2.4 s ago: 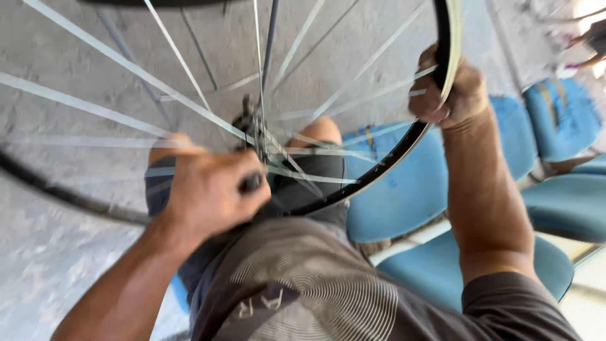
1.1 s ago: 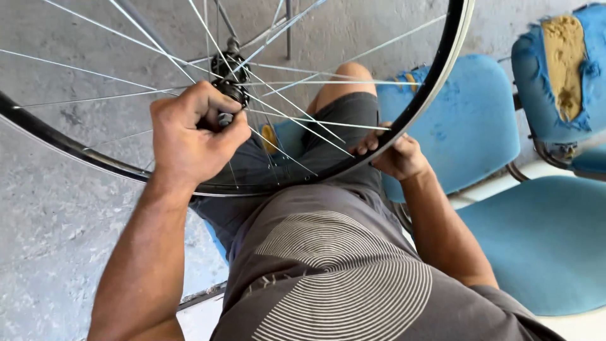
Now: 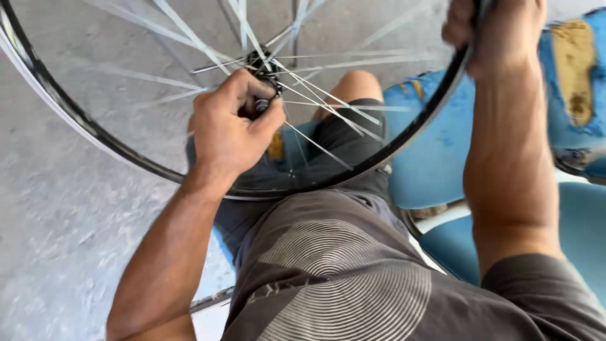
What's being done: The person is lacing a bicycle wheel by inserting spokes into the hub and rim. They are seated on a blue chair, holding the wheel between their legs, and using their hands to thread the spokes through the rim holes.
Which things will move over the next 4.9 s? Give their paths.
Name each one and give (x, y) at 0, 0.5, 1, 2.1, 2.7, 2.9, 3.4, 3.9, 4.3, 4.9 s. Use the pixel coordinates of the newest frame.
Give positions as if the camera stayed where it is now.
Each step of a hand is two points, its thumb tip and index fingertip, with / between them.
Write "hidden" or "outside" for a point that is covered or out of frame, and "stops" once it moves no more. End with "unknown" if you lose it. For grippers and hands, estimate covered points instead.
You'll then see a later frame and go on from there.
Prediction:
bicycle wheel with black and silver rim: (259, 74) (255, 77) (228, 26) (313, 59) (289, 66) (289, 53) (284, 45) (303, 60) (264, 65) (272, 56)
left hand: (275, 100)/(267, 100) (269, 108)/(260, 111) (246, 96)/(241, 72) (148, 85)/(108, 47) (302, 86)/(292, 54) (340, 102)/(330, 94) (326, 85)/(310, 97) (232, 69)/(244, 64) (278, 78)/(271, 83) (283, 95)/(270, 83)

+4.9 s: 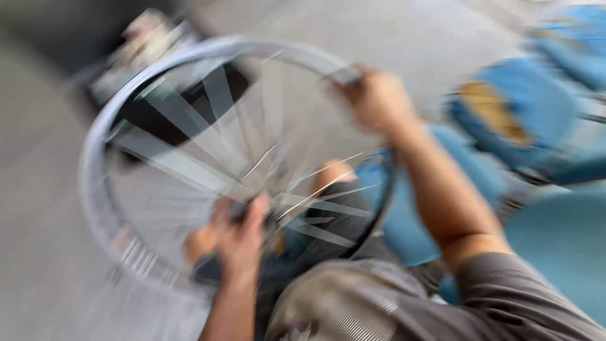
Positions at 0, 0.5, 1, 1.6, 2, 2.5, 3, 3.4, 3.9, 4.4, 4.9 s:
bicycle wheel with black and silver rim: (244, 180) (258, 172) (252, 173) (254, 175) (252, 176) (253, 183) (237, 179) (236, 173) (241, 176) (242, 171) (235, 176)
left hand: (257, 202)/(247, 197) (294, 211)/(296, 193) (288, 200)/(263, 192) (275, 201)/(266, 180) (269, 202)/(258, 175) (282, 216)/(271, 206) (265, 216)/(271, 200) (240, 185)/(243, 176) (240, 203)/(248, 201) (238, 187)/(242, 190) (242, 169)/(244, 151)
right hand: (328, 84)/(339, 88) (324, 83)/(354, 94) (307, 87)/(330, 88) (302, 86)/(319, 87) (301, 87)/(317, 88) (315, 62)/(305, 92) (307, 58)/(303, 88) (312, 57)/(310, 86) (320, 60)/(319, 86) (324, 60)/(322, 87) (318, 61)/(318, 86)

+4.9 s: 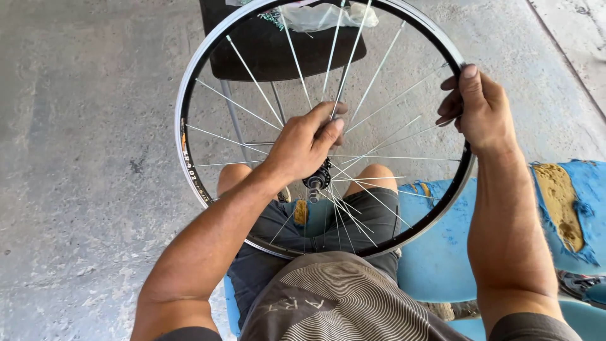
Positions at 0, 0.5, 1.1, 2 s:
bicycle wheel with black and silver rim: (326, 133) (319, 140) (315, 141) (312, 135)
left hand: (342, 129)/(349, 114) (351, 135)/(357, 128) (349, 133)/(348, 133) (346, 137)/(340, 146)
right hand: (470, 66)/(444, 91) (462, 63)/(435, 84) (415, 10)/(392, 39) (419, 17)/(395, 42)

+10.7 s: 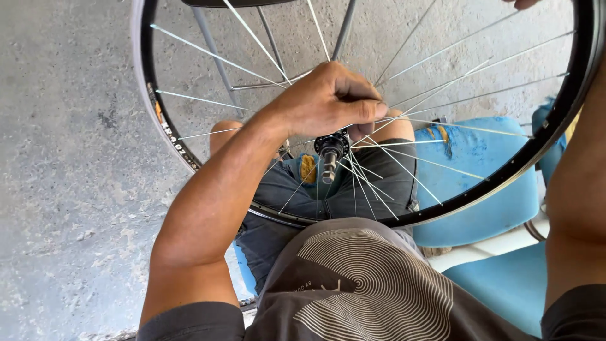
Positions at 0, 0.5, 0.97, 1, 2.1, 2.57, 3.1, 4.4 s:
bicycle wheel with black and silver rim: (355, 81) (357, 81) (342, 81) (341, 81) (325, 103) (318, 102) (317, 75) (337, 68)
left hand: (385, 111)/(374, 130) (386, 105)/(384, 121) (378, 107)/(377, 113) (377, 105)/(375, 111) (369, 92)/(368, 97) (369, 91)/(368, 97) (366, 85)/(362, 93) (374, 88)/(372, 91)

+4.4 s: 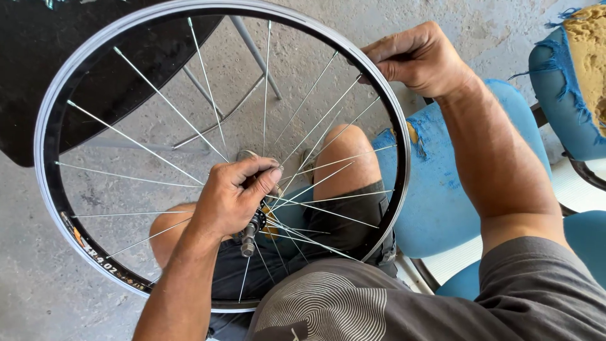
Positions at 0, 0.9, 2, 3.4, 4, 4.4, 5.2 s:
bicycle wheel with black and silver rim: (227, 166) (228, 165) (251, 206) (245, 210) (252, 199) (246, 201) (240, 219)
left hand: (278, 175)/(282, 170) (279, 175)/(282, 172) (327, 123)/(325, 108) (352, 76)/(338, 68) (358, 64)/(358, 64) (363, 67)/(367, 66) (365, 85)/(362, 88)
right hand: (372, 76)/(361, 61) (374, 75)/(363, 61) (384, 67)/(364, 50) (377, 67)/(363, 53) (388, 67)/(381, 33) (384, 65)/(373, 47) (389, 74)/(378, 56)

